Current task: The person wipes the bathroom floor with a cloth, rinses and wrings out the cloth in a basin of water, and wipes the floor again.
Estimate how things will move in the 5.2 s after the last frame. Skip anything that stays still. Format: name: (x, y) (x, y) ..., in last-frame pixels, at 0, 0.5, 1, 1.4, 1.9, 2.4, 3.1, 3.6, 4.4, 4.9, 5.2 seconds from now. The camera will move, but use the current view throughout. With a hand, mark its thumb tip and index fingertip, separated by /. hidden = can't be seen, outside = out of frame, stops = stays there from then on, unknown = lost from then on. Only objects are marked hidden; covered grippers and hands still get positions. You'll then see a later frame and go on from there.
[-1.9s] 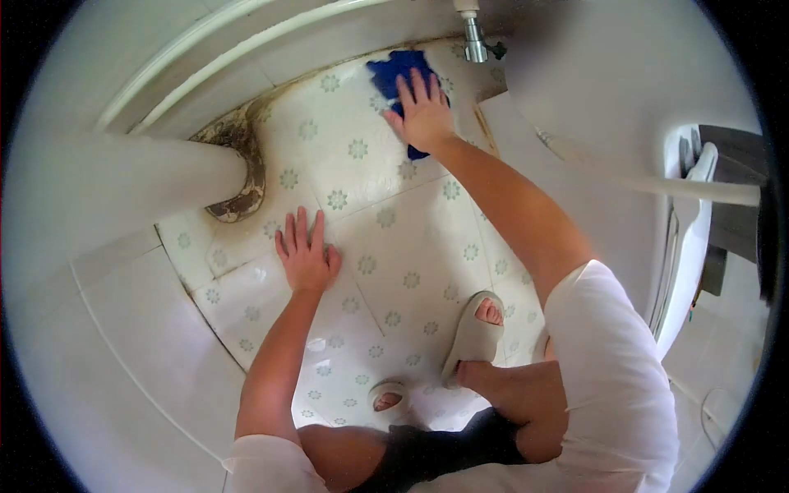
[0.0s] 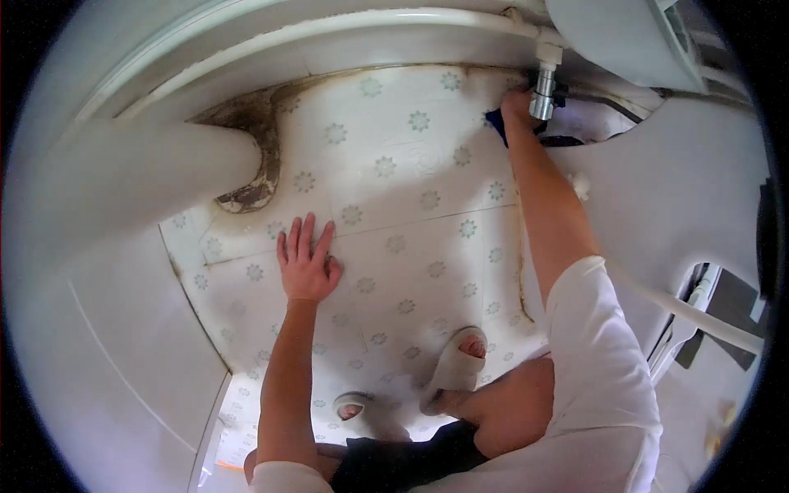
blue cloth: (515, 117) (386, 102) (322, 107) (313, 151) (443, 91) (404, 158) (348, 240) (384, 202) (359, 156) (256, 307) (226, 289)
left hand: (328, 259)/(331, 225) (329, 261)/(329, 226) (328, 261)/(328, 226) (328, 263)/(326, 225) (328, 261)/(322, 224) (328, 258)/(304, 222) (289, 331)/(263, 295) (264, 339)/(233, 324) stops
right hand: (520, 82)/(537, 82) (363, 120)/(364, 86) (311, 123)/(291, 95) (313, 172)/(281, 162) (445, 104)/(438, 80) (419, 172)/(400, 153) (373, 249)/(351, 237) (389, 231)/(365, 207) (366, 162)/(362, 134) (259, 328)/(239, 324) (243, 297)/(213, 278)

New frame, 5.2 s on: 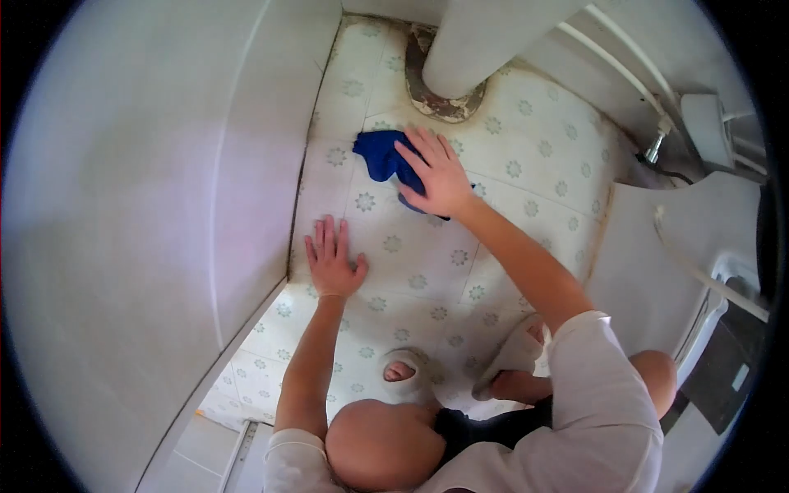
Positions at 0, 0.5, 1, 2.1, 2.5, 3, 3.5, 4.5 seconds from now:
blue cloth: (401, 164) (363, 162) (327, 222) (335, 176) (329, 231) (325, 284) (318, 274) (307, 254)
right hand: (409, 183)/(401, 145) (379, 170)/(363, 143) (354, 248)/(331, 218) (510, 162)/(532, 145) stops

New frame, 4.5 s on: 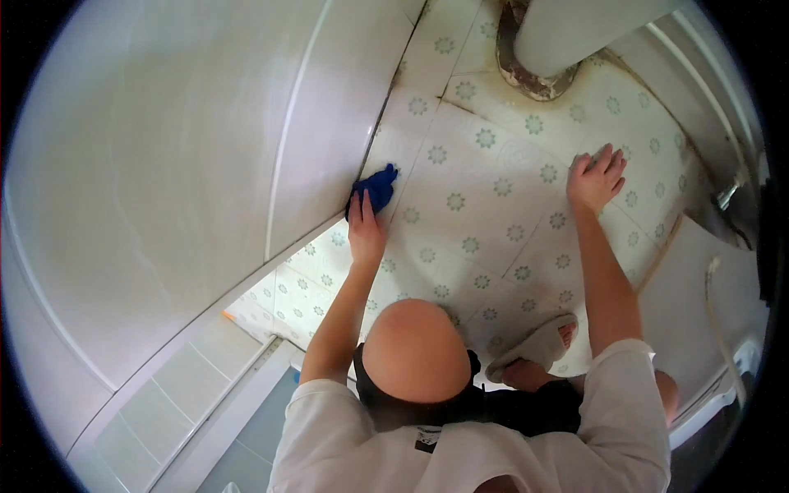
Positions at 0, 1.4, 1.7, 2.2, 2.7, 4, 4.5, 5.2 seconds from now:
blue cloth: (371, 192) (440, 43) outside (477, 96) (490, 137) (430, 77) (558, 121) (595, 165)
left hand: (375, 216)/(364, 191) (434, 55)/(435, 29) (451, 5)/outside (469, 130)/(484, 106) (480, 165)/(499, 146) (438, 90)/(425, 66) (558, 153)/(574, 134) (591, 192)/(606, 169)
right hand: (587, 155)/(611, 145) (588, 156)/(612, 144) (588, 157)/(612, 146) (590, 157)/(613, 146) (598, 231)/(618, 219) (592, 264)/(615, 258) unknown

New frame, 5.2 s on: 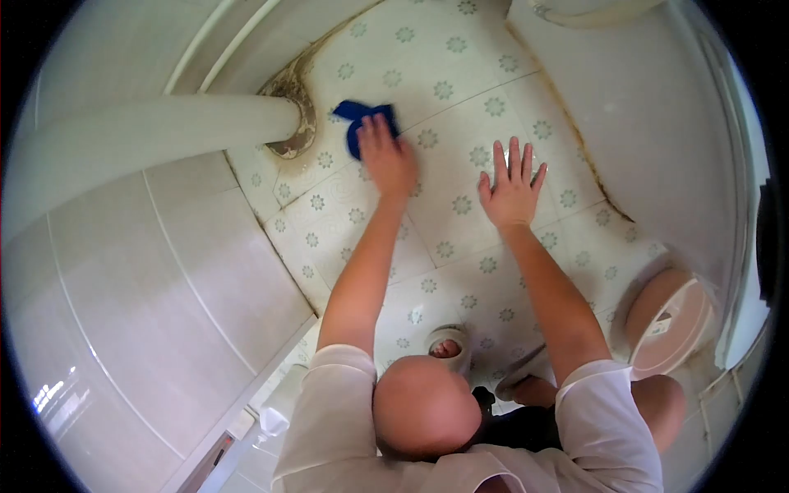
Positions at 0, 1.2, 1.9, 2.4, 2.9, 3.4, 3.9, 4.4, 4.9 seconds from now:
blue cloth: (369, 127) (399, 169) (451, 110) (452, 109) (508, 162) (552, 127) (486, 101) (562, 223) (528, 146)
left hand: (400, 140)/(379, 115) (386, 179)/(398, 156) (456, 116)/(461, 92) (457, 111)/(453, 85) (503, 168)/(513, 139) (554, 142)/(566, 122) (482, 117)/(486, 91) (550, 250)/(572, 238) (527, 165)/(533, 137)
right hand: (487, 175)/(499, 144) (487, 175)/(503, 144) (487, 175)/(504, 144) (592, 244)/(618, 236) (596, 248)/(621, 242) stops

